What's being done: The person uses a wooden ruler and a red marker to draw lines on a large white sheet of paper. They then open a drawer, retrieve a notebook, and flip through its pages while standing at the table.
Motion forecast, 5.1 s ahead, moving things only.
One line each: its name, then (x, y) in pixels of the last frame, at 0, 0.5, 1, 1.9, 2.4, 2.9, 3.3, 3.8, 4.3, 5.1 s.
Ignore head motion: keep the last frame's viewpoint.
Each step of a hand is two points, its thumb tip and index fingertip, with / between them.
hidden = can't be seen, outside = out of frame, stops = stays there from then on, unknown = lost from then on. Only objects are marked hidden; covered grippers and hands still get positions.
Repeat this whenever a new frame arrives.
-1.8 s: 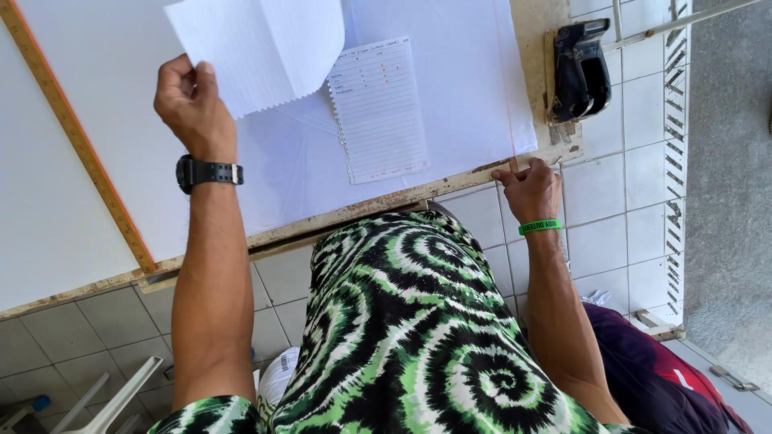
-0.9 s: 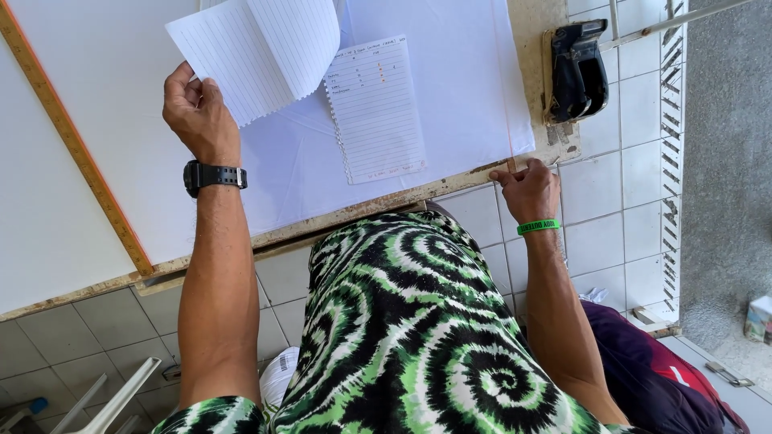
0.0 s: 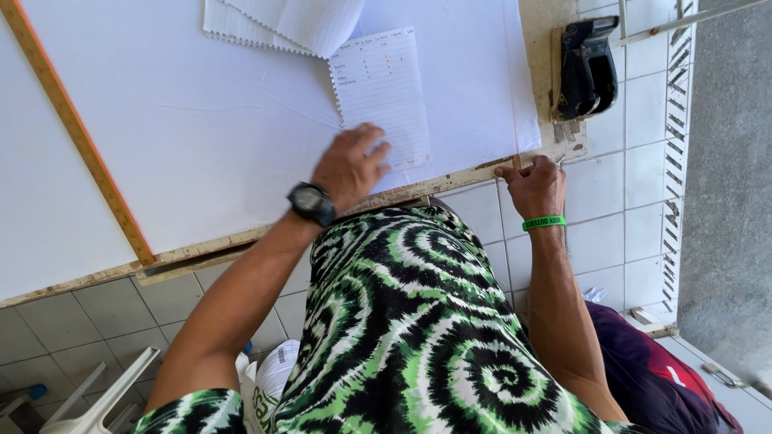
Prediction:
left hand: (385, 159)/(386, 145) (394, 162)/(380, 161) (275, 77)/(252, 62) (237, 89)/(231, 59) (242, 92)/(235, 62) (243, 91)/(235, 63) (244, 90)/(237, 62) (321, 120)/(309, 99) (373, 168)/(373, 156) (313, 115)/(287, 99)
right hand: (498, 171)/(530, 162) (500, 172)/(531, 163) (497, 171)/(525, 180) (495, 171)/(525, 183) (495, 171)/(525, 181) (496, 171)/(524, 181) (495, 172)/(524, 182) (495, 171)/(528, 165) (501, 170)/(524, 171) (498, 173)/(529, 166)

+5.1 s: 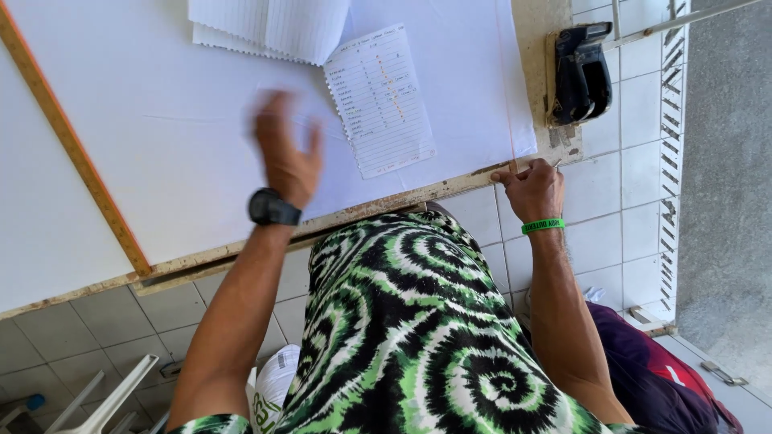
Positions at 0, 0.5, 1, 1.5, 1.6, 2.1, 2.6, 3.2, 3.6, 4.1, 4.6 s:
left hand: (308, 116)/(281, 100) (385, 155)/(384, 149) (269, 42)/(243, 27) (240, 26)/(188, 15) (232, 28)/(193, 22) (202, 23)/outside (377, 141)/(379, 135) (323, 97)/(313, 95) (264, 31)/(194, 19) (199, 17)/(204, 18) outside/(210, 11)
right hand: (495, 172)/(526, 164) (494, 170)/(526, 162) (494, 172)/(526, 179) (497, 174)/(528, 181) (497, 174)/(528, 180) (495, 172)/(529, 178) (493, 172)/(530, 163) (494, 173)/(529, 170) (494, 176)/(527, 182) stops

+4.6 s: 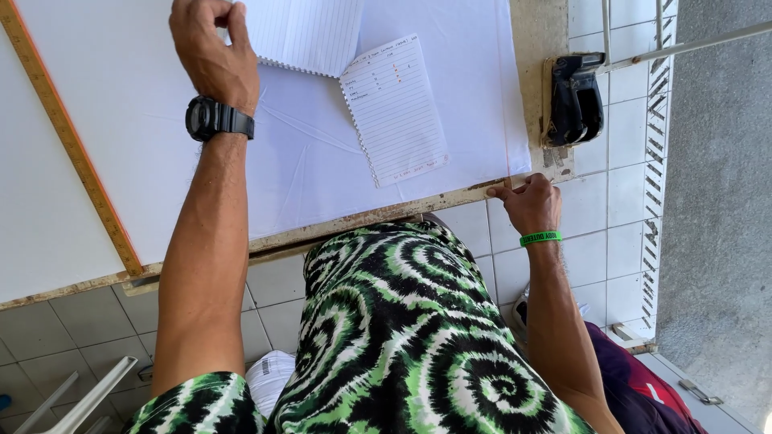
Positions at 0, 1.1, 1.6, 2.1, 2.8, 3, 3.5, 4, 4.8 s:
left hand: (235, 5)/(232, 16) (408, 159)/(399, 158) (369, 143)/(365, 140) (269, 52)/(251, 40) (263, 41)/(214, 18) (247, 35)/(219, 19) (226, 27)/(225, 10) (300, 30)/(293, 43) (402, 138)/(405, 132)

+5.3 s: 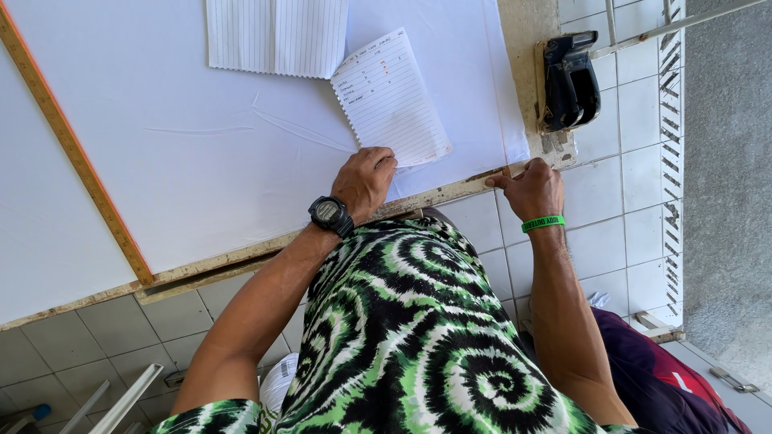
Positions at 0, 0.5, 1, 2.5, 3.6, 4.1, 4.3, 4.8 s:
left hand: (393, 168)/(392, 164) (300, 75)/(292, 75) (250, 58)/(205, 45) (402, 164)/(399, 162) (251, 52)/(212, 44) (217, 26)/(216, 11) (311, 76)/(319, 66) (275, 57)/(255, 45)

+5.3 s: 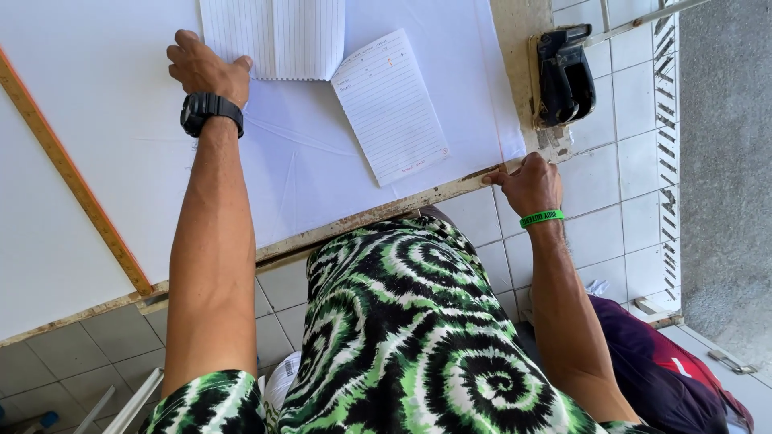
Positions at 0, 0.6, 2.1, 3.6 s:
left hand: (248, 64)/(199, 43) (200, 40)/(191, 37) (252, 59)/(200, 44) (358, 118)/(362, 115)

